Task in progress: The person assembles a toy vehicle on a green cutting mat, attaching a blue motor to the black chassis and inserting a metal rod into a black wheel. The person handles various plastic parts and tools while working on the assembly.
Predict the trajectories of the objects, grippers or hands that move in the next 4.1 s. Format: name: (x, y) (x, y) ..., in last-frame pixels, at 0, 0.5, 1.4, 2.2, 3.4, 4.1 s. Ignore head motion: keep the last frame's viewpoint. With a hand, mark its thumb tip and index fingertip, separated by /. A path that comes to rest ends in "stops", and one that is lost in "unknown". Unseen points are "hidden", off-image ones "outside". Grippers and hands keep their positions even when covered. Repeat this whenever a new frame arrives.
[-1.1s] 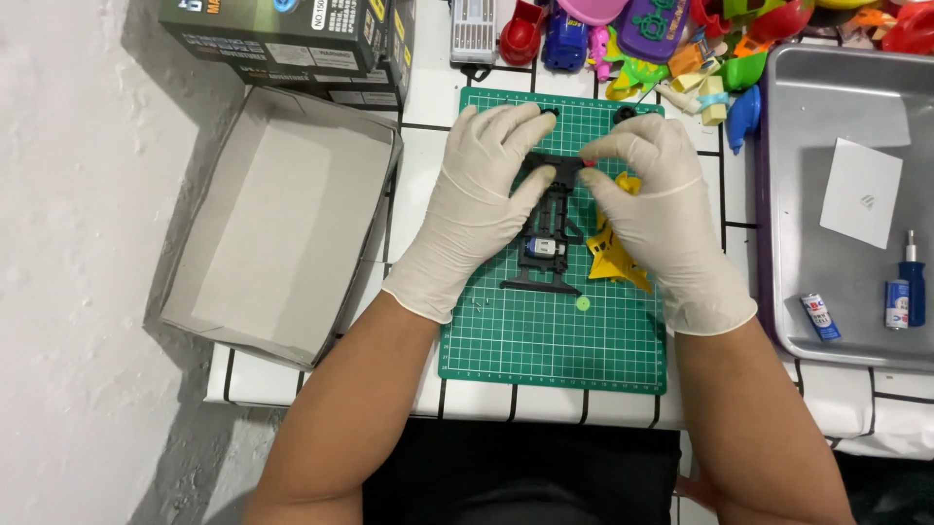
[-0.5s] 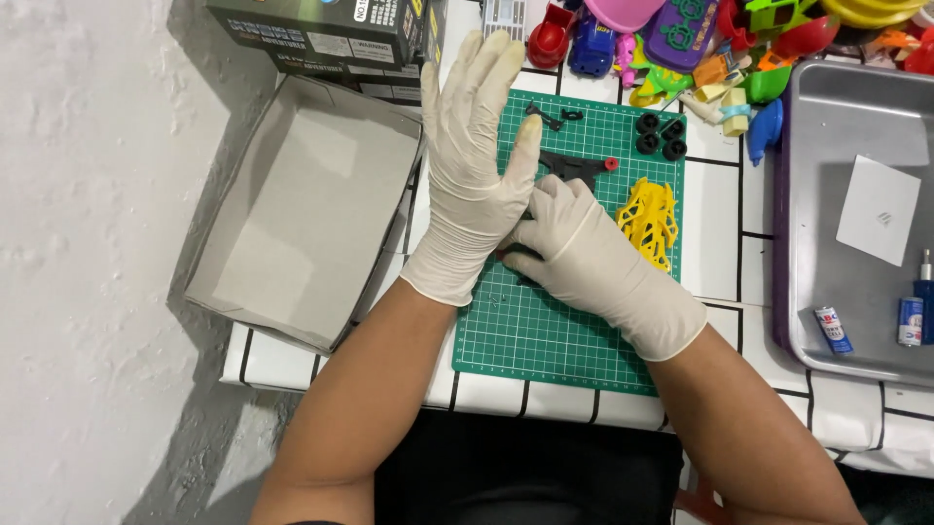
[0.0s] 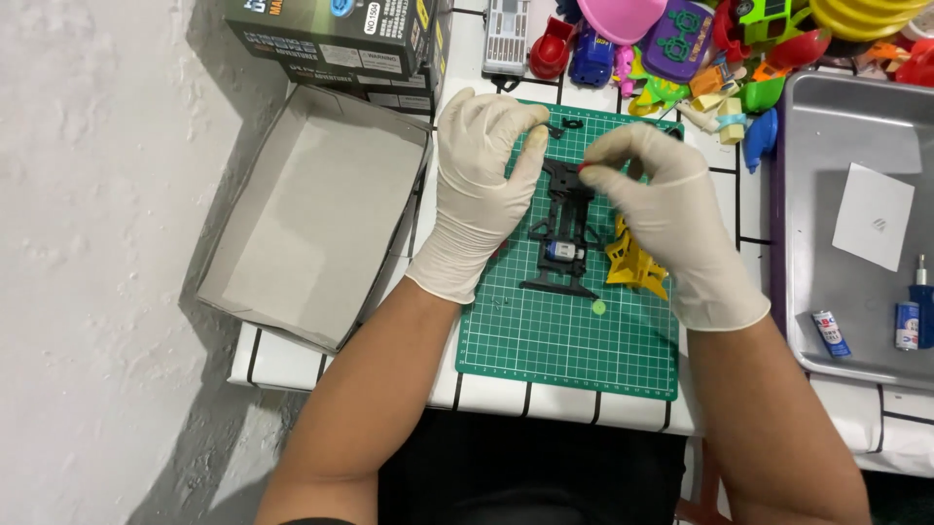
small red roller: (582, 169) (574, 161) (559, 146) (536, 156) stops
left hand: (539, 125)/(544, 120) (550, 132)/(545, 139) (547, 140)/(547, 140) (559, 208)/(536, 109) (563, 206)/(534, 113) (522, 128)/(517, 91)
right hand: (583, 172)/(587, 161) (544, 140)/(552, 123) (560, 152)/(561, 139) (543, 162)/(537, 146) (568, 165)/(547, 134) (535, 236)/(529, 238)

